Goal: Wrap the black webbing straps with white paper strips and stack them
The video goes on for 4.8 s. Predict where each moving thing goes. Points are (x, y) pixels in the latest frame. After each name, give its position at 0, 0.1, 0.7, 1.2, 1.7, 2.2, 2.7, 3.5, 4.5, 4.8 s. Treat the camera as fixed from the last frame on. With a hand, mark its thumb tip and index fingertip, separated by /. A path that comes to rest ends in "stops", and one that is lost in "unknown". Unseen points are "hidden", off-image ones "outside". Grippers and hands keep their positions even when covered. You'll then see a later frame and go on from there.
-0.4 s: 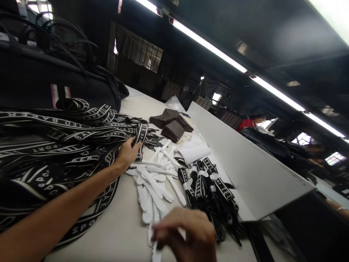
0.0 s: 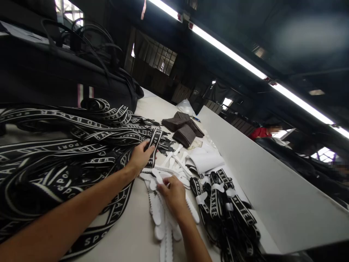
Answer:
black lettered webbing strap: (154, 144) (155, 145) (158, 150) (178, 187) (175, 176) (167, 178) (168, 180) (165, 190) (163, 195) (162, 192)
white serrated paper strip: (159, 178) (161, 180) (164, 180) (178, 166) (172, 167) (172, 177) (172, 180) (171, 178) (169, 183) (169, 181)
left hand: (157, 146)/(155, 146) (157, 147)/(156, 147) (161, 150)/(159, 148) (182, 183)/(177, 185) (179, 175)/(176, 174) (174, 175)/(173, 173) (169, 177)/(167, 181) (171, 177)/(171, 182) (170, 179)/(169, 183) (170, 180)/(167, 183)
right hand: (159, 186)/(160, 184) (162, 185)/(160, 183) (170, 184)/(166, 189) (181, 180)/(179, 183) (179, 178)/(180, 179) (173, 183)/(173, 174) (173, 181)/(170, 183) (170, 181)/(171, 184) stops

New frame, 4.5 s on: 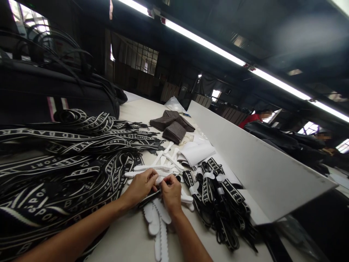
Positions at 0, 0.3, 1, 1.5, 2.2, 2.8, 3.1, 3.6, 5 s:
black lettered webbing strap: (154, 193) (151, 190) (153, 189) (153, 189) (155, 179) (154, 184) (160, 189) (236, 174) (208, 177)
white serrated paper strip: (159, 180) (158, 179) (157, 180) (158, 181) (156, 175) (159, 175) (166, 181) (237, 164) (210, 177)
left hand: (159, 176)/(159, 180) (159, 177)/(158, 181) (157, 179)/(157, 181) (159, 179)/(157, 183) (155, 168)/(155, 172) (160, 171)/(156, 175) (157, 173)/(157, 170) (149, 161)/(150, 161) (126, 156)/(132, 159)
right hand: (161, 178)/(163, 183) (159, 178)/(162, 183) (161, 184)/(160, 184) (161, 178)/(160, 182) (163, 177)/(162, 183) (172, 169)/(162, 174) (156, 188)/(161, 167) (232, 166)/(232, 160) (145, 121)/(147, 127)

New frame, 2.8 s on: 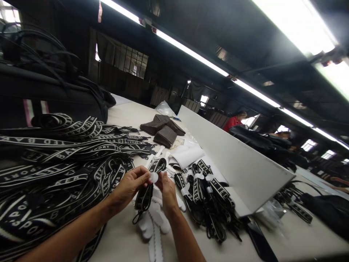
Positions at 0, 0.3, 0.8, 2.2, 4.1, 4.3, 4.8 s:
black lettered webbing strap: (149, 186) (147, 187) (221, 172) (215, 179) stops
white serrated paper strip: (153, 177) (153, 179) (222, 164) (216, 175) stops
black lettered webbing strap: hidden hidden hidden (124, 131) hidden outside outside
left hand: (153, 174)/(148, 179) (149, 176)/(149, 174) (141, 166)/(142, 166) (118, 162)/(124, 164) unknown
right hand: (164, 172)/(154, 178) (149, 190)/(153, 171) (217, 166)/(217, 161) (137, 127)/(138, 133) unknown

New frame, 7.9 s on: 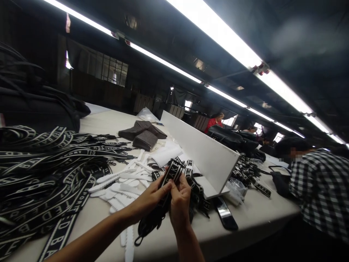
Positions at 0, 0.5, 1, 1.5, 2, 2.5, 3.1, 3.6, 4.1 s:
black lettered webbing strap: (162, 195) (137, 198) (126, 167) (95, 157) (97, 158) (97, 159) (102, 153) (136, 174) (131, 173)
white serrated paper strip: hidden hidden hidden (136, 154) (133, 158) (131, 157) (155, 153) (146, 185) (149, 183)
left hand: (173, 182)/(176, 174) (148, 193)/(149, 192) (126, 165)/(127, 164) (99, 157)/(97, 158) (100, 159)/(97, 159) (100, 160)/(99, 159) (109, 155)/(107, 156) (145, 174)/(140, 174) (140, 172)/(134, 172)
right hand: (168, 179)/(169, 170) (151, 176)/(156, 169) (146, 146)/(143, 147) (124, 167)/(131, 164) (126, 164)/(129, 165) (123, 161)/(126, 162) (157, 145)/(155, 150) (143, 176)/(148, 179) (149, 174)/(149, 177)

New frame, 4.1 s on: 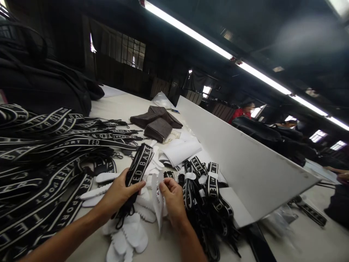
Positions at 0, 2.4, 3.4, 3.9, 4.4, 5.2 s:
black lettered webbing strap: (135, 177) (120, 161) (116, 166) (126, 173) (128, 165) (136, 196)
white serrated paper strip: (158, 196) (184, 204) (124, 197) (140, 191) (175, 167) (164, 186)
left hand: (147, 179)/(140, 175) (129, 168)/(121, 163) (130, 176)/(121, 174) (137, 184)/(129, 181) (130, 178)/(126, 172) (138, 200)/(141, 201)
right hand: (159, 183)/(159, 184) (179, 188)/(179, 183) (121, 203)/(123, 214) (143, 189)/(139, 199) (164, 181)/(163, 180) (142, 190)/(144, 196)

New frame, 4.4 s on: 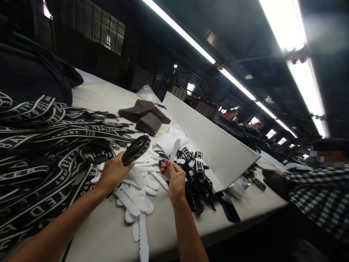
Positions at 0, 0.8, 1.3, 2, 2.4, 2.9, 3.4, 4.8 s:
black lettered webbing strap: (133, 153) (147, 173) (143, 167) (145, 170) (146, 174) (140, 183) (135, 191) (135, 191)
white serrated paper strip: (174, 152) (167, 165) (171, 157) (157, 174) (147, 182) (145, 178) (143, 175) (145, 174)
left hand: (136, 163)/(130, 159) (152, 174)/(151, 177) (148, 165)/(151, 166) (150, 169)/(147, 174) (145, 176)/(146, 177) (140, 187)/(144, 186) (143, 173)/(142, 179) (144, 173)/(143, 175)
right hand: (167, 161)/(164, 162) (151, 169)/(152, 174) (165, 158)/(167, 161) (154, 171)/(156, 167) (145, 190)/(147, 181) (146, 181)/(144, 183) (145, 177)/(144, 179) (143, 175)/(143, 178)

